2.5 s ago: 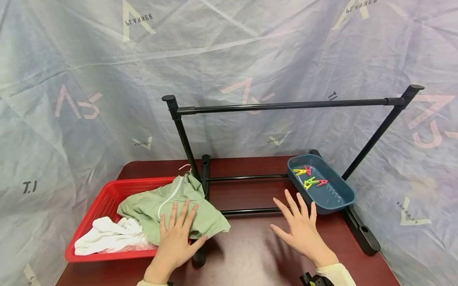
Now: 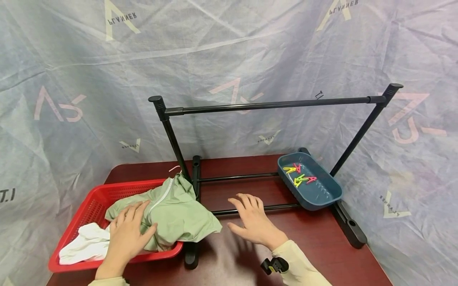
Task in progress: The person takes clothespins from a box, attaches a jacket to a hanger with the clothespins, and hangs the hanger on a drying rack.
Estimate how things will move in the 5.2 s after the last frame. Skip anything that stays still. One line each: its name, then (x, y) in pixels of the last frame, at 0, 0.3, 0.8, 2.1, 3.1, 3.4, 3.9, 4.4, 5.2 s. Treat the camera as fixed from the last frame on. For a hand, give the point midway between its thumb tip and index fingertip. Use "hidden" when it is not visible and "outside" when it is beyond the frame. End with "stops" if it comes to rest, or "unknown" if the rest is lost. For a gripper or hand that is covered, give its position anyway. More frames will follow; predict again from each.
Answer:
left hand: (153, 214) (152, 213) (148, 211) (141, 206) (138, 203) (138, 201) stops
right hand: (229, 213) (224, 214) (218, 216) (208, 220) (202, 220) (202, 217) (204, 218) (206, 219) (205, 215)

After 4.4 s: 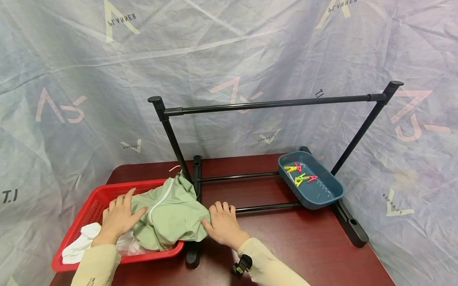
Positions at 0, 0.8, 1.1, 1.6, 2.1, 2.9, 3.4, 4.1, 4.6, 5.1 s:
left hand: (141, 198) (138, 198) (137, 198) (134, 198) (131, 196) (130, 193) (134, 192) (134, 195) (131, 196) (129, 199)

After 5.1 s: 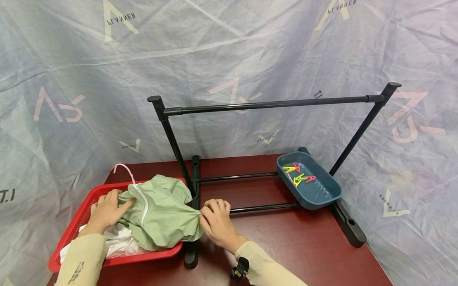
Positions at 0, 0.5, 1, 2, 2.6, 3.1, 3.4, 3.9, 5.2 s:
green jacket on a pink hanger: (158, 210) (157, 209) (156, 209) (150, 208) stops
left hand: (127, 199) (125, 199) (122, 198) (115, 194) (114, 193) (112, 195) stops
right hand: (201, 216) (202, 213) (204, 211) (207, 204) (209, 202) (209, 201) (210, 201) (210, 202) (204, 203)

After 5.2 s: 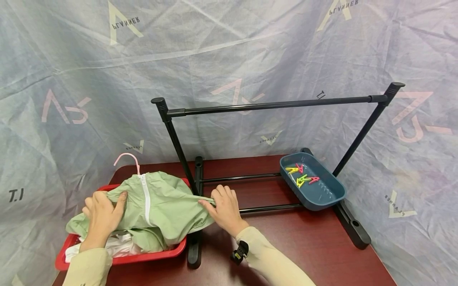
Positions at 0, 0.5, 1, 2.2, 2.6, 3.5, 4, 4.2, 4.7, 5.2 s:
left hand: (115, 197) (115, 197) (116, 199) (107, 204) (104, 208) (106, 217) (107, 221) (107, 222) (108, 220) (105, 216)

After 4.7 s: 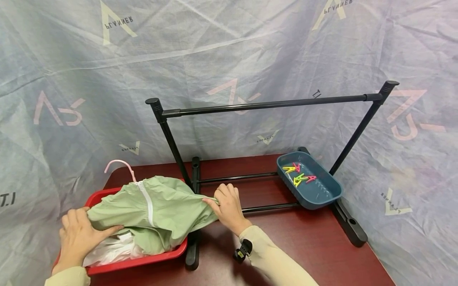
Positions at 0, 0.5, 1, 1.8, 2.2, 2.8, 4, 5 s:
left hand: (103, 223) (101, 219) (99, 218) (98, 218) stops
right hand: (211, 203) (212, 203) (213, 203) (213, 203) (213, 203) (212, 203) (222, 198) (242, 194)

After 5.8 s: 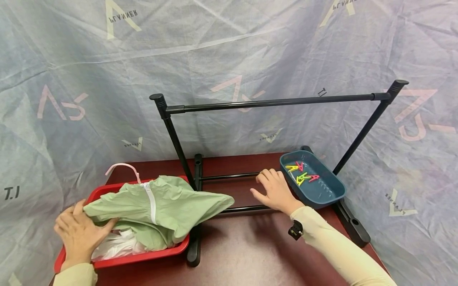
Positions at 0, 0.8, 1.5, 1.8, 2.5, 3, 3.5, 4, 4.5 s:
right hand: (255, 187) (269, 180) (280, 175) (284, 173) (292, 168) (297, 168) (303, 167) (309, 168) (310, 172)

